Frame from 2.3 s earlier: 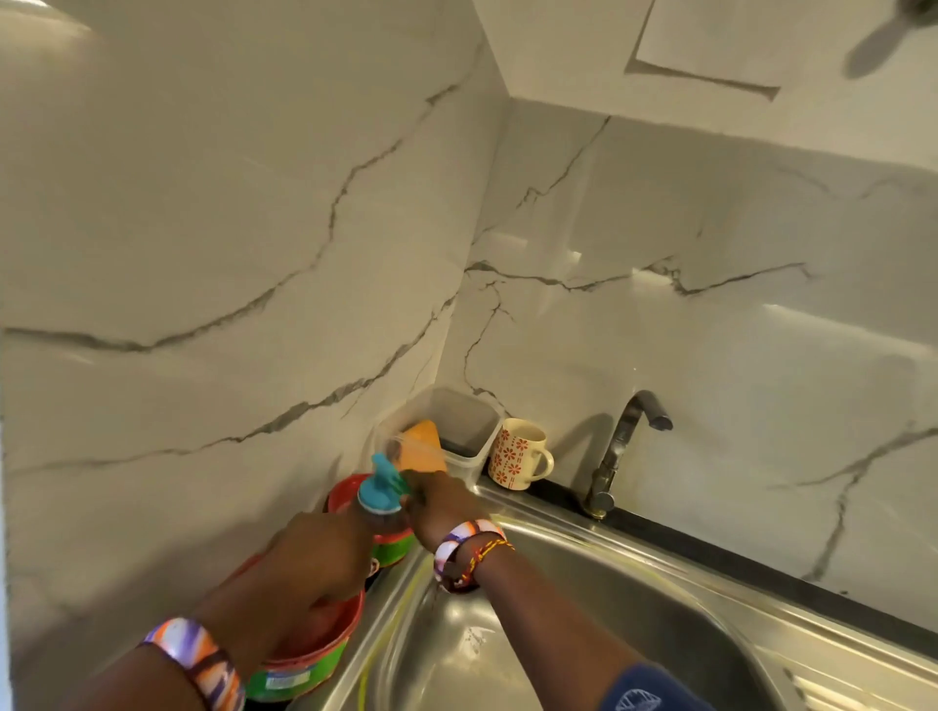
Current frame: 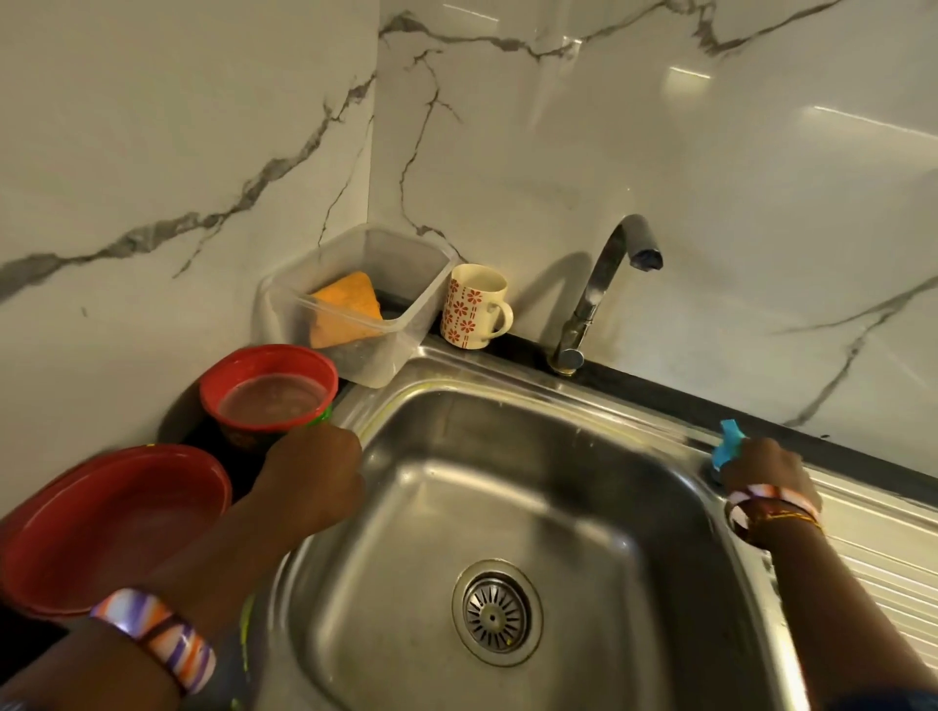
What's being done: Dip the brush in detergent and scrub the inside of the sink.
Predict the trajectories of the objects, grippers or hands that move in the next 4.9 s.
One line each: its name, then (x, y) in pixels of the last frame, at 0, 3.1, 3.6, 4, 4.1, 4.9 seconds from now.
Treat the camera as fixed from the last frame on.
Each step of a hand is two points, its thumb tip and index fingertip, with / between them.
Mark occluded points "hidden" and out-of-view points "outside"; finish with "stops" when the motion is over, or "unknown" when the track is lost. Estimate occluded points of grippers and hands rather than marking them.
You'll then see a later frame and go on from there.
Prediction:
blue dish brush with teal handle: (730, 450) (449, 368) (789, 468) (490, 364) (439, 346) (481, 371)
left hand: (375, 448)/(361, 439) (362, 428)/(344, 443) (356, 434)/(340, 448) (360, 430)/(344, 448) (363, 426)/(347, 445) (359, 437)/(346, 454)
right hand: (717, 455)/(737, 459) (455, 384)/(463, 391) (770, 470)/(776, 489) unknown

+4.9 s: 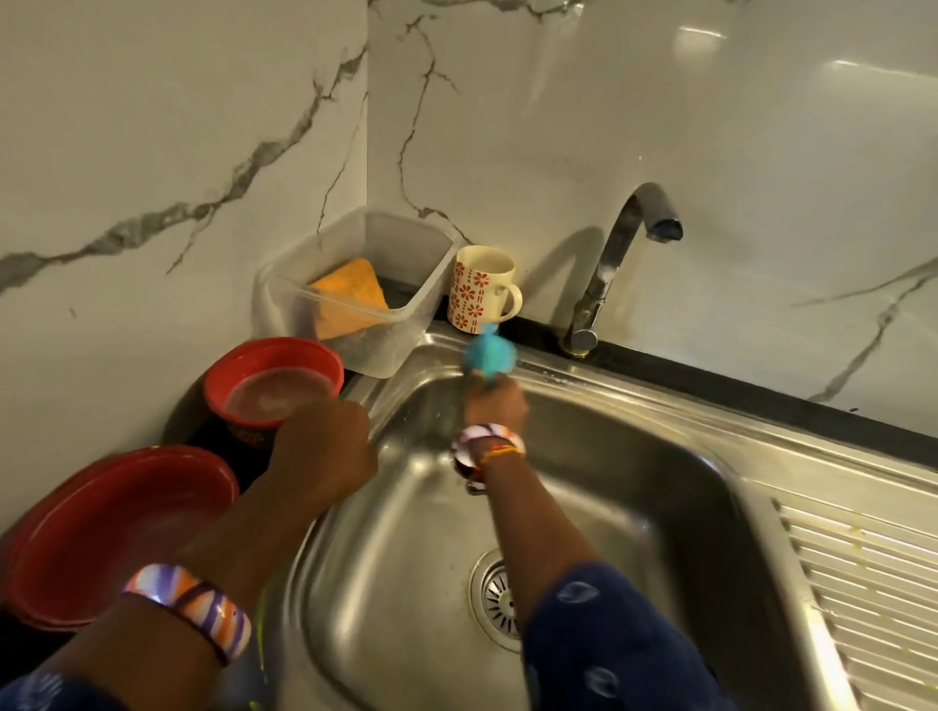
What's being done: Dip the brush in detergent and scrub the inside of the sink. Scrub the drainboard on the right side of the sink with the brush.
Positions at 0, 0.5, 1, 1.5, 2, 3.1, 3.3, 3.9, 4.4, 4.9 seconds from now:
blue dish brush with teal handle: (491, 356) (774, 434) (474, 346) (305, 332) (280, 385) outside outside (905, 472) (937, 485) outside
left hand: (369, 429)/(355, 448) (361, 434)/(353, 448) (367, 447)/(367, 438) (287, 429)/(272, 417) (267, 440)/(263, 438) (715, 499)/(723, 438) (712, 484)/(720, 429) (698, 485)/(695, 455) (696, 491)/(688, 474) (697, 487)/(691, 475)
right hand: (476, 368)/(483, 376) (774, 447)/(780, 465) (464, 363)/(468, 370) (327, 346)/(331, 360) (291, 373)/(287, 354) outside outside outside/(912, 463) outside outside

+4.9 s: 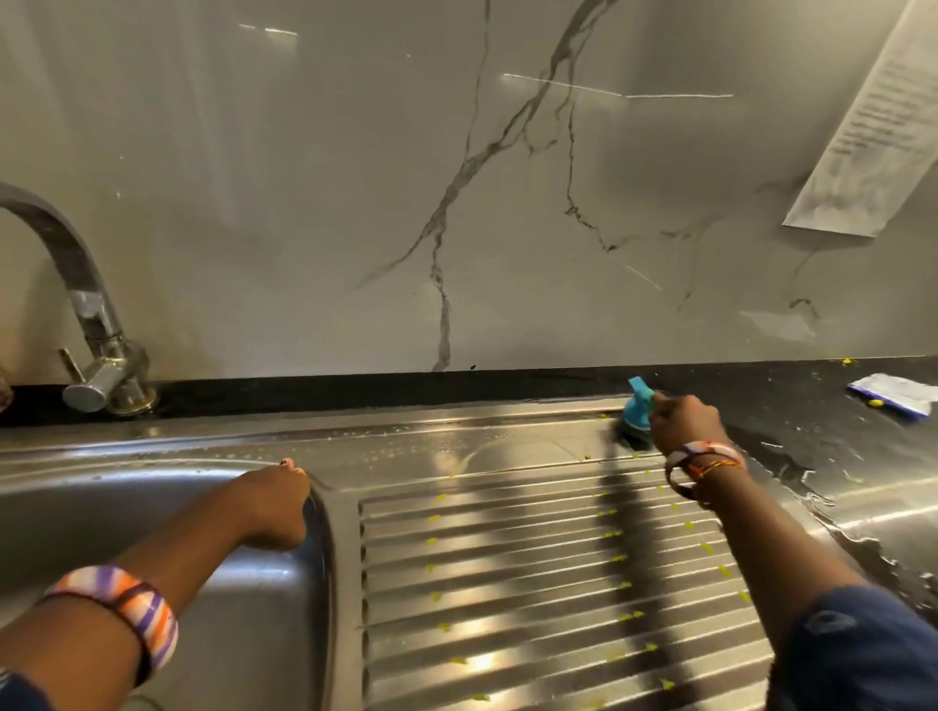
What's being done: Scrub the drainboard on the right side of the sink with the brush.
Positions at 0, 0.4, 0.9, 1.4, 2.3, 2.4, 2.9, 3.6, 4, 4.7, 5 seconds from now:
blue dish brush with teal handle: (642, 410) (428, 424) (614, 409) (625, 407) (642, 413) (551, 420) (570, 412) (375, 424) (659, 413) (456, 421) (667, 413)
left hand: (288, 521)/(299, 505) (297, 518)/(308, 478) (300, 520)/(301, 448) (298, 526)/(298, 452) (297, 533)/(302, 449) (294, 530)/(300, 449) (295, 528)/(304, 449) (295, 514)/(310, 455) (304, 507)/(313, 446) (303, 519)/(310, 449) (304, 521)/(311, 445)
right hand: (657, 407)/(657, 408) (447, 420)/(438, 402) (623, 414)/(617, 398) (641, 406)/(639, 395) (663, 437)/(638, 413) (586, 434)/(565, 409) (617, 433)/(601, 408) (408, 436)/(392, 410) (681, 435)/(669, 413) (495, 440)/(481, 412) (683, 437)/(682, 429)

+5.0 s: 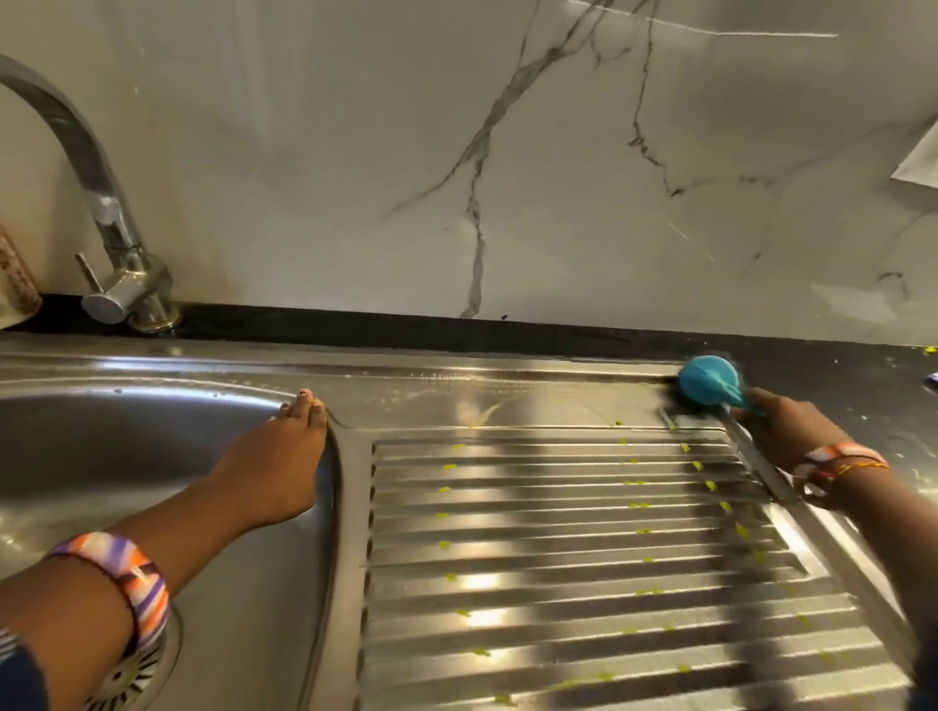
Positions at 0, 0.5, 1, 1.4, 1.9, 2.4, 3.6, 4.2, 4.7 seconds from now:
blue dish brush with teal handle: (715, 386) (383, 394) (606, 395) (482, 402) (565, 411) (647, 394) (629, 374) (611, 374) (439, 370)
left hand: (317, 455)/(328, 380) (299, 455)/(321, 382) (303, 460)/(325, 399) (294, 468)/(322, 389) (296, 462)/(322, 381) (300, 457)/(327, 383) (345, 430)/(337, 408) (345, 439)/(340, 418) (340, 452)/(334, 410)
right hand: (730, 413)/(729, 405) (413, 404)/(423, 418) (616, 409)/(627, 413) (506, 411)/(514, 381) (570, 412)/(572, 417) (672, 394)/(679, 403) (646, 367)/(651, 366) (638, 369)/(638, 370) (448, 362)/(456, 371)

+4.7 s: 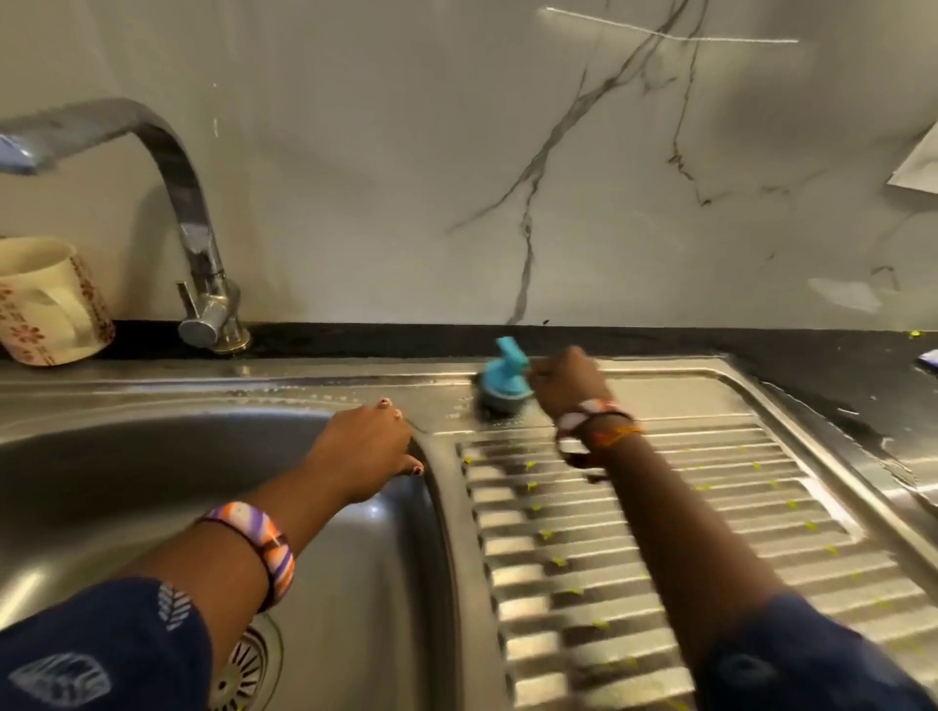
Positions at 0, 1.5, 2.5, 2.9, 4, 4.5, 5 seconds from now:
blue dish brush with teal handle: (510, 375) (711, 409) (737, 429) (603, 440) (519, 483) (827, 453) (514, 465)
left hand: (430, 457)/(413, 418) (463, 542)/(447, 525) (487, 603)/(458, 559) (485, 605)/(447, 598) (488, 599)/(446, 573) (484, 604)/(452, 598) (492, 604)/(466, 589)
right hand: (521, 368)/(523, 375) (741, 404)/(738, 400) (769, 437)/(763, 429) (632, 439)/(623, 428) (544, 488)/(528, 464) (860, 460)/(848, 441) (520, 472)/(511, 451)

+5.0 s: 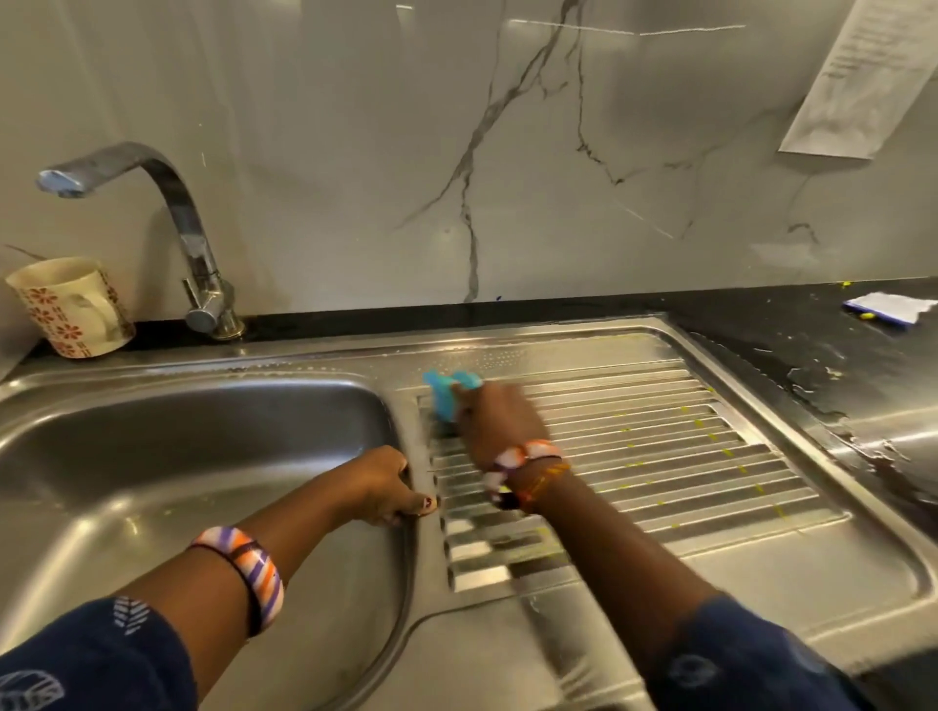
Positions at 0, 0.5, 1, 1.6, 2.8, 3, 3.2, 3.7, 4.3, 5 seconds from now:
blue dish brush with teal handle: (450, 394) (682, 380) (709, 364) (632, 380) (425, 424) (618, 407) (747, 404) (473, 446) (632, 423) (682, 404)
left hand: (440, 502)/(419, 492) (438, 498)/(422, 489) (434, 496)/(417, 494) (434, 490)/(418, 480) (435, 485)/(417, 471) (434, 483)/(397, 448) (434, 482)/(403, 466) (432, 515)/(384, 526) (429, 522)/(383, 552) (441, 531)/(400, 571)
right hand: (452, 396)/(450, 386) (711, 381)/(709, 376) (725, 362)/(725, 353) (629, 384)/(629, 381) (465, 419)/(461, 413) (659, 406)/(660, 411) (762, 404)/(763, 408) (493, 454)/(485, 439) (660, 424)/(654, 424) (684, 398)/(699, 401)

